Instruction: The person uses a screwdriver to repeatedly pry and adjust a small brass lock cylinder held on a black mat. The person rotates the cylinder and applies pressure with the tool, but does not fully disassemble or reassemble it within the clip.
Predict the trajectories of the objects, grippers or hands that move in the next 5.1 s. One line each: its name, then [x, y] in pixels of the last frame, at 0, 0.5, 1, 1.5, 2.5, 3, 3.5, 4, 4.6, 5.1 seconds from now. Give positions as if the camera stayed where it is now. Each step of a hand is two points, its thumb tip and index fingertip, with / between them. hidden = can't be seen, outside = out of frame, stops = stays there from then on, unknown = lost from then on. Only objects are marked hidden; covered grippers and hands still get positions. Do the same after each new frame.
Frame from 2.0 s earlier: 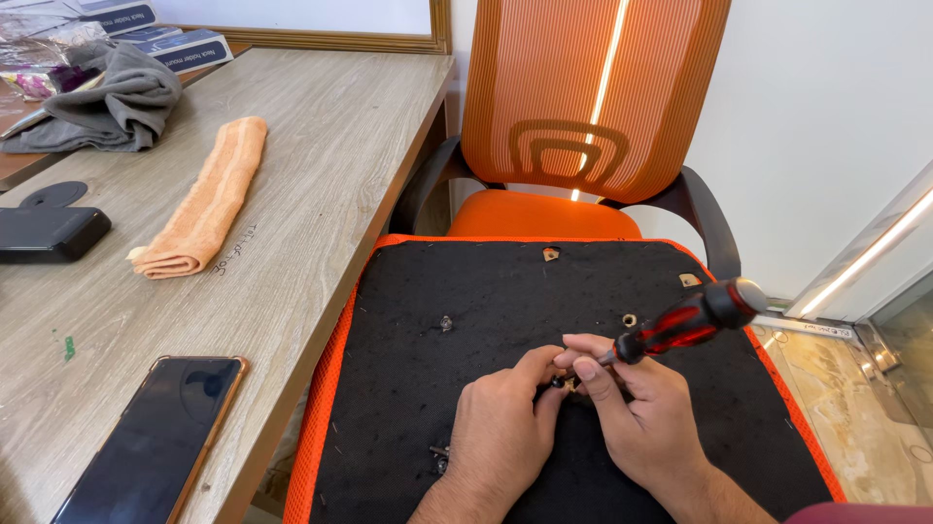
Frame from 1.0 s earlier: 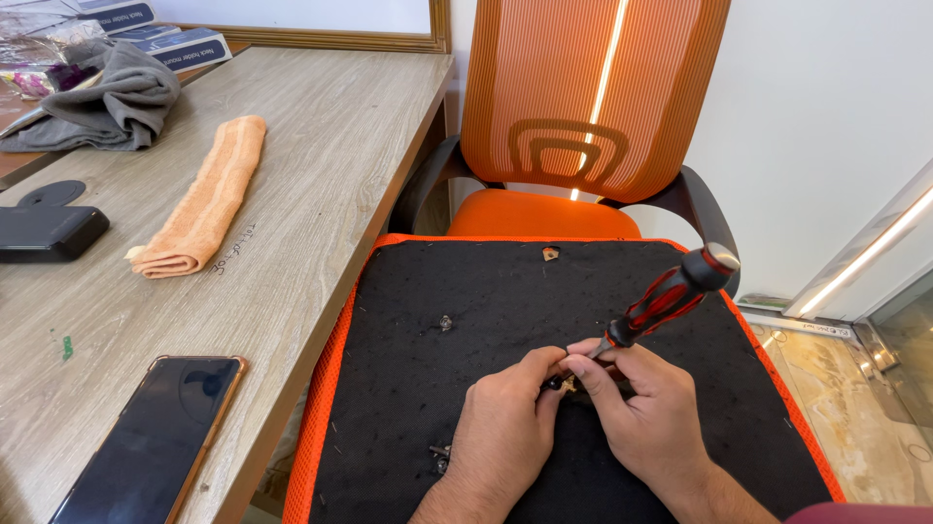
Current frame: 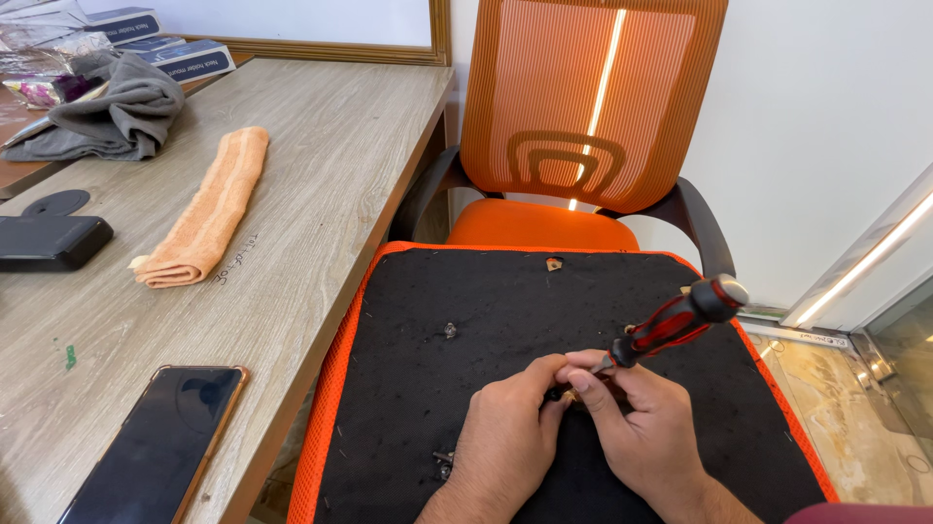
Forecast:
red and black screwdriver: [659, 330] [678, 337] [688, 353] [677, 364] [669, 329] [661, 322] [663, 337] [668, 331] [677, 325] [698, 317]
right hand: [577, 378]/[569, 361] [585, 381]/[585, 370] [591, 379]/[581, 370] [584, 384]/[577, 375] [589, 374]/[578, 364] [590, 379]/[576, 357] [581, 378]/[579, 363] [590, 375]/[582, 358] [594, 373]/[585, 361] [621, 359]/[611, 345]

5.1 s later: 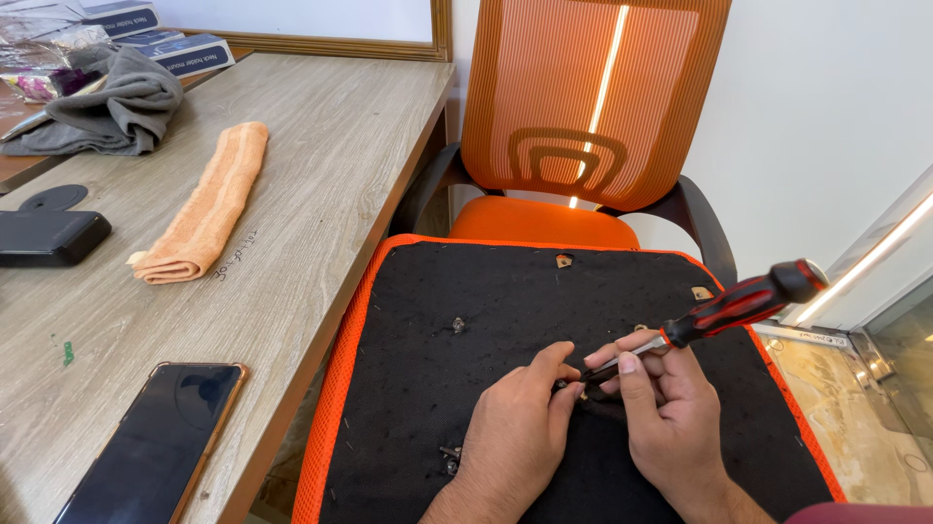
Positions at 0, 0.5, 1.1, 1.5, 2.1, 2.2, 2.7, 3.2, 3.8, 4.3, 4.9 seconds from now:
red and black screwdriver: [706, 319] [643, 354] [708, 340] [707, 337] [712, 343] [716, 343] [718, 347] [692, 332] [558, 357] [561, 355] [548, 360]
small dark metal lock cylinder: [561, 384] [560, 380] [563, 381] [569, 380] [566, 378] [569, 378] [580, 386] [549, 369] [538, 363] stops
left hand: [575, 389]/[565, 352] [562, 393]/[556, 371] [569, 387]/[557, 384] [573, 389]/[562, 385] [570, 385]/[566, 385] [570, 386]/[566, 384] [579, 395]/[575, 385] [552, 370]/[545, 358] [540, 372]/[519, 342] [539, 372]/[525, 370] [538, 370]/[526, 373]
right hand: [626, 360]/[618, 346] [601, 372]/[596, 339] [659, 335]/[642, 322] [658, 336]/[638, 330] [662, 339]/[647, 328] [662, 339]/[648, 326] [641, 355]/[653, 317] [645, 345]/[648, 317] [571, 407]/[571, 354] [574, 404]/[575, 353] [566, 411]/[561, 363]

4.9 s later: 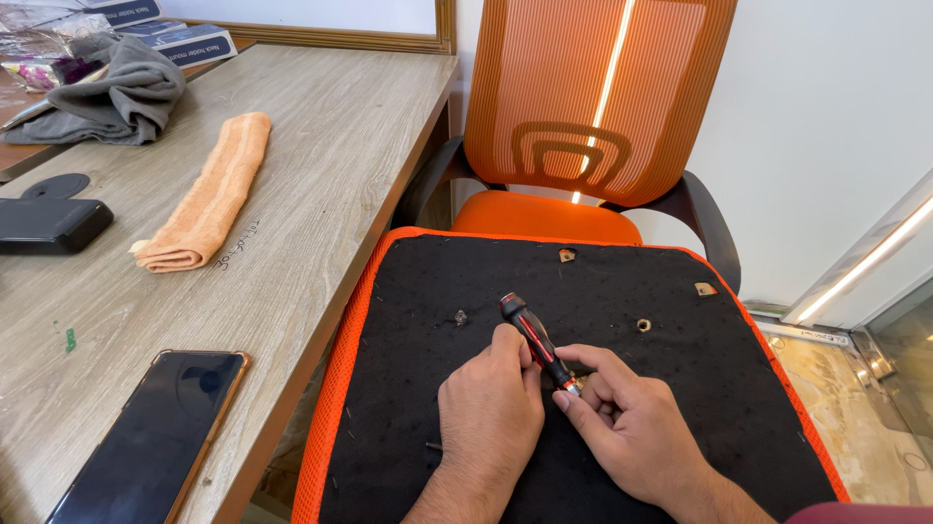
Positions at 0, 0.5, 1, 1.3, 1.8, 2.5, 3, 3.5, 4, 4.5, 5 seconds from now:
red and black screwdriver: [545, 352] [551, 348] [636, 314] [715, 327] [711, 353] [720, 343] [714, 350] [701, 345] [668, 346] [659, 328] [665, 324]
small dark metal lock cylinder: [535, 360] [535, 355] [571, 381] [589, 401] [566, 379] [570, 383] [575, 382] [572, 385] stops
left hand: [535, 363]/[523, 365] [536, 363]/[524, 365] [575, 390]/[569, 381] [594, 409]/[590, 397] [570, 389]/[566, 379] [570, 394]/[568, 378] [570, 392]/[571, 381] [570, 392]/[571, 381] [569, 396]/[564, 391] [570, 394]/[568, 379] [574, 390]/[572, 374]
right hand: [562, 403]/[558, 356] [567, 399]/[566, 348] [628, 358]/[651, 317] [672, 353]/[691, 310] [676, 348]/[673, 318] [683, 345]/[678, 318] [679, 354]/[674, 320] [655, 361]/[660, 299] [604, 372]/[607, 320] [589, 366]/[585, 351] [590, 363]/[590, 353]

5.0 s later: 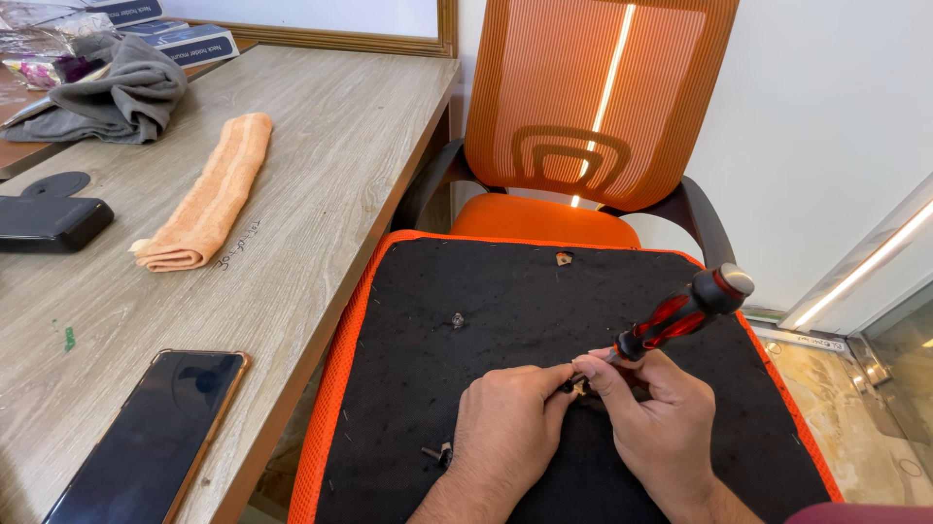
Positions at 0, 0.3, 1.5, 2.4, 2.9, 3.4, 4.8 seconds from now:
left hand: [574, 392]/[572, 376] [575, 393]/[572, 379] [577, 394]/[573, 383] [575, 393]/[571, 389] [580, 394]/[577, 385] [572, 398]/[567, 383] [573, 402]/[567, 396]

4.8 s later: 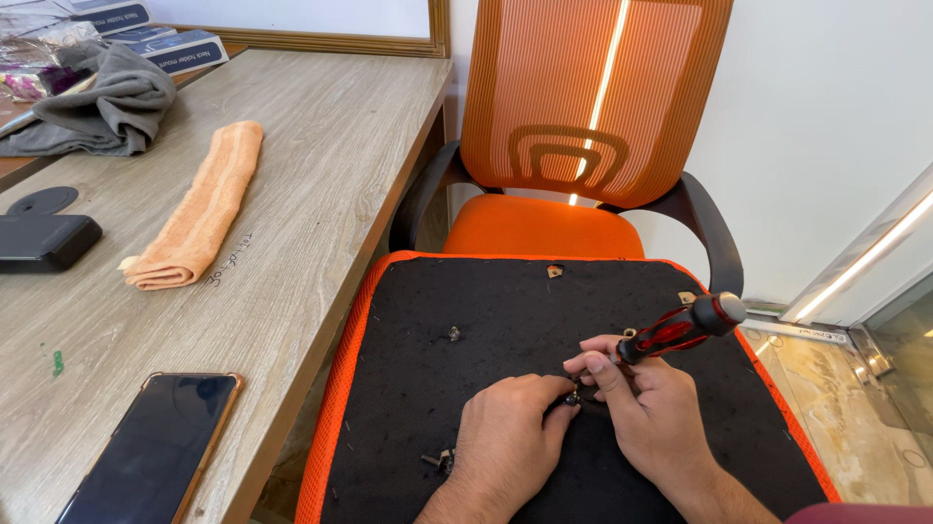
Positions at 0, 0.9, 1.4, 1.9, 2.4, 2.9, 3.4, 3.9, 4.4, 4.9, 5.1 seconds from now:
red and black screwdriver: [662, 336] [649, 325] [642, 320] [648, 322] [639, 321] [629, 318] [650, 322] [652, 324] [630, 318] [634, 320] [626, 322]
left hand: [573, 407]/[567, 400] [575, 408]/[569, 398] [569, 408]/[564, 397] [564, 403]/[557, 391] [567, 394]/[562, 381] [571, 404]/[562, 390] [569, 405]/[562, 391] [566, 405]/[560, 393] [574, 411]/[564, 401] [569, 406]/[562, 396] [566, 404]/[561, 393]
right hand: [592, 358]/[580, 353] [605, 354]/[614, 319] [606, 353]/[615, 322] [604, 353]/[611, 321] [594, 350]/[603, 316] [588, 354]/[595, 319] [607, 349]/[615, 319] [607, 350]/[616, 317] [593, 356]/[603, 314] [592, 356]/[600, 313] [582, 362]/[591, 310]

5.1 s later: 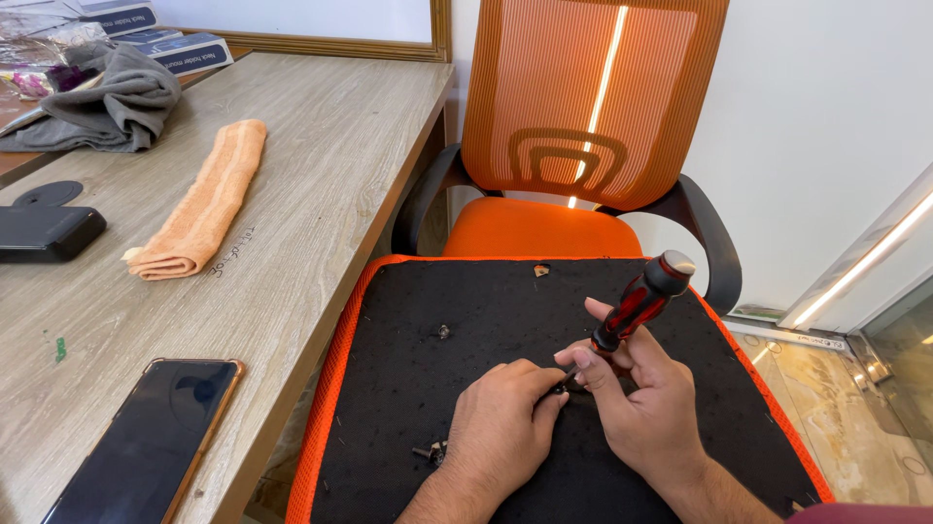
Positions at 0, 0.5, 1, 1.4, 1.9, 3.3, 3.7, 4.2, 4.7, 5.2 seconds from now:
red and black screwdriver: [624, 319] [590, 321] [602, 319] [610, 316] [612, 311] [619, 302] [626, 310] [632, 320] [643, 318] [632, 318]
left hand: [564, 400]/[559, 390] [560, 404]/[555, 394] [561, 402]/[551, 393] [560, 403]/[550, 396] [561, 404]/[554, 390] [547, 398]/[537, 354] [546, 393]/[537, 351] [547, 391]/[538, 353] [550, 392]/[541, 354] [551, 394]/[544, 360]
right hand: [580, 357]/[590, 307] [560, 368]/[554, 354] [562, 366]/[553, 357] [563, 370]/[561, 361] [571, 366]/[562, 345] [577, 354]/[565, 348] [575, 358]/[566, 346] [577, 358]/[564, 343] [581, 352]/[569, 353] [568, 367]/[564, 356]

